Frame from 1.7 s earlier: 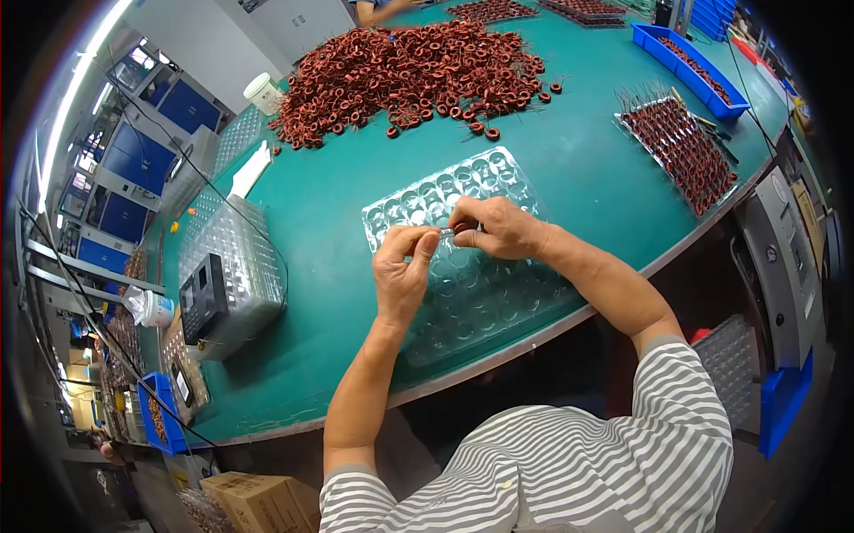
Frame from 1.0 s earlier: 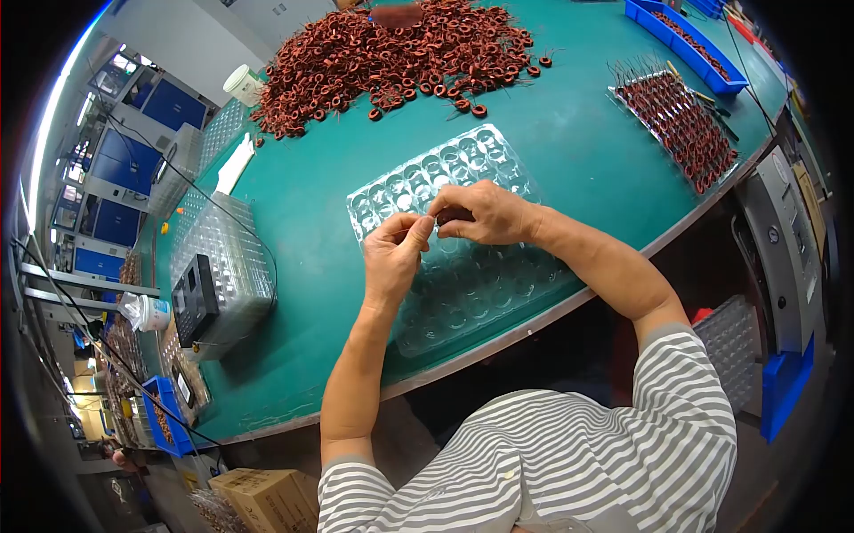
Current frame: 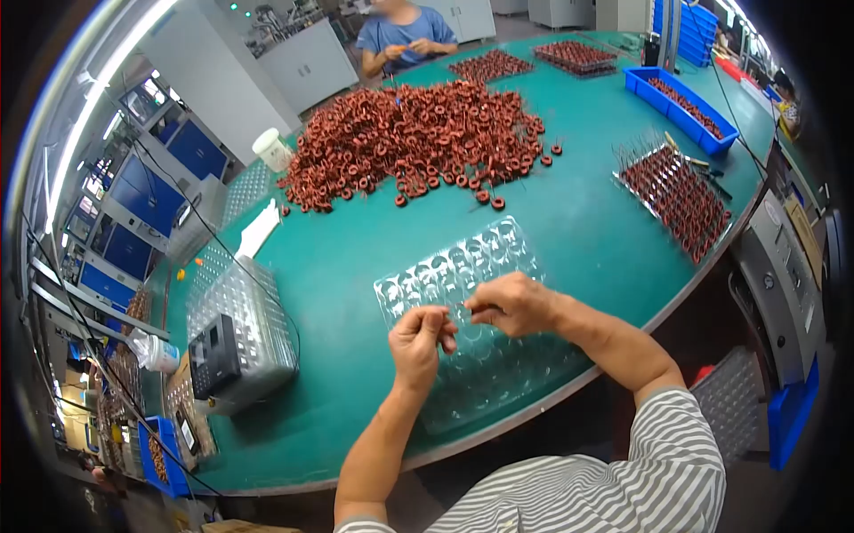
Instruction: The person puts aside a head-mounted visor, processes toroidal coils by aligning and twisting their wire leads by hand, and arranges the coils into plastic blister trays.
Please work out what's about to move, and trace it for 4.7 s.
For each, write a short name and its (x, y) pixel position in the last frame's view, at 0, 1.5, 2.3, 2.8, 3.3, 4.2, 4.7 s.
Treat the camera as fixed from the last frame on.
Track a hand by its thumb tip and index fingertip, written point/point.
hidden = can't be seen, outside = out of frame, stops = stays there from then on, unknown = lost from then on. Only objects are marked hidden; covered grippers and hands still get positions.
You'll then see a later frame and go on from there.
left hand: (431, 310)/(444, 312) (459, 318)/(453, 311) (465, 322)/(467, 323) (464, 330)/(467, 332) (464, 331)/(470, 327) (465, 334)/(464, 326) (455, 305)/(452, 296)
right hand: (474, 322)/(473, 309) (469, 331)/(458, 306) (479, 329)/(478, 306) (484, 340)/(482, 318) (490, 343)/(489, 321) (481, 343)/(481, 314) (476, 317)/(485, 285)

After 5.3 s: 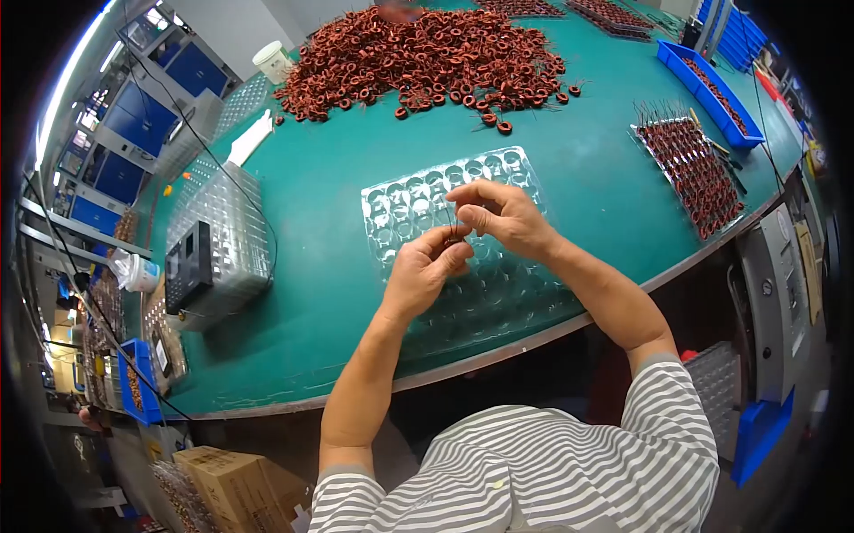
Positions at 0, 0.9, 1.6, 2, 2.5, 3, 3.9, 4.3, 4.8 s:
red toroidal coil with wire leads: (454, 241) (466, 251) (472, 248) (349, 189) (355, 201) (346, 207) (353, 211) stops
red toroidal coil with wire leads: (504, 128) (504, 128) (504, 128) (504, 128) (504, 128) (505, 127) (459, 205) (471, 216) (479, 207)
clear plastic blister tray: (463, 257) (463, 257) (463, 257) (462, 245) (456, 256) (447, 250) stops
left hand: (461, 243)/(466, 232) (467, 253)/(478, 259) (476, 253)/(484, 248) (353, 190)/(355, 181) (356, 196)/(355, 194) (350, 199)/(343, 193) (430, 219)/(444, 225) (428, 219)/(443, 232) (436, 220)/(441, 225)
right hand: (461, 213)/(451, 202) (474, 226)/(475, 228) (488, 194)/(482, 203) (509, 186)/(519, 156) (497, 191)/(505, 160) (496, 134)/(511, 114) (445, 222)/(440, 202) (462, 232)/(455, 208) (467, 224)/(464, 203)

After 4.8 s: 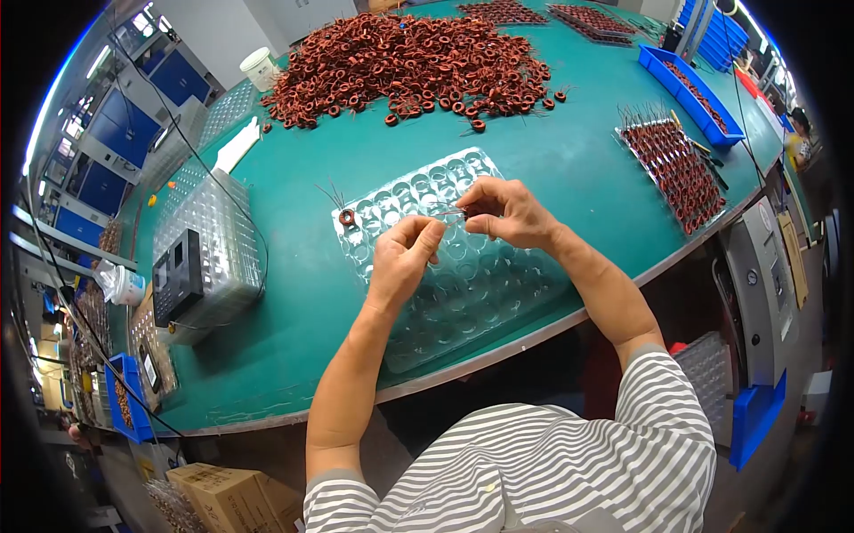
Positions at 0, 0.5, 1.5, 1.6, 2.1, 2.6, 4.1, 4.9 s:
red toroidal coil with wire leads: (474, 211) (472, 217) (466, 223) (465, 221) (458, 219) (469, 215) (438, 222) (469, 240)
left hand: (437, 222)/(440, 228) (436, 224)/(439, 226) (445, 234)/(442, 234) (437, 234)/(435, 235) (424, 227)/(429, 231) (455, 234)/(449, 215) (438, 217)/(447, 212) (476, 242)/(477, 250)
right hand: (466, 226)/(462, 206) (467, 238)/(461, 217) (461, 235)/(458, 220) (459, 232)/(455, 216) (457, 229)/(454, 215) (465, 190)/(463, 215) (456, 234)/(447, 206) (470, 212)/(464, 211)

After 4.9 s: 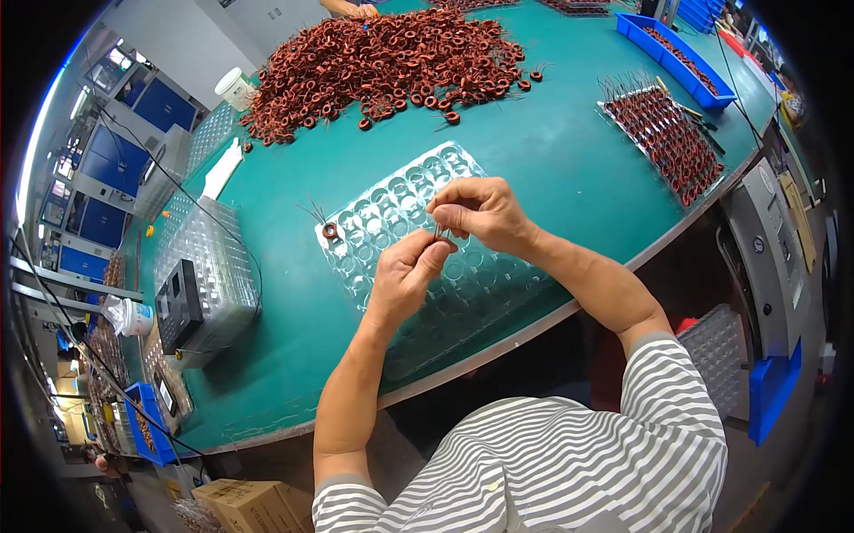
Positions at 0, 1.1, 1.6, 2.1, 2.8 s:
red toroidal coil with wire leads: (442, 243) (329, 211) (318, 248) stops
small bunch of red coils: hidden hidden (254, 154) (246, 148) (310, 131)
left hand: (446, 245)/(451, 251) (435, 269)/(427, 251) (417, 297)/(405, 276) stops
right hand: (436, 215)/(431, 213) (319, 197)/(326, 196) (328, 158)/(324, 134) (259, 161)/(255, 146) (342, 140)/(338, 130)

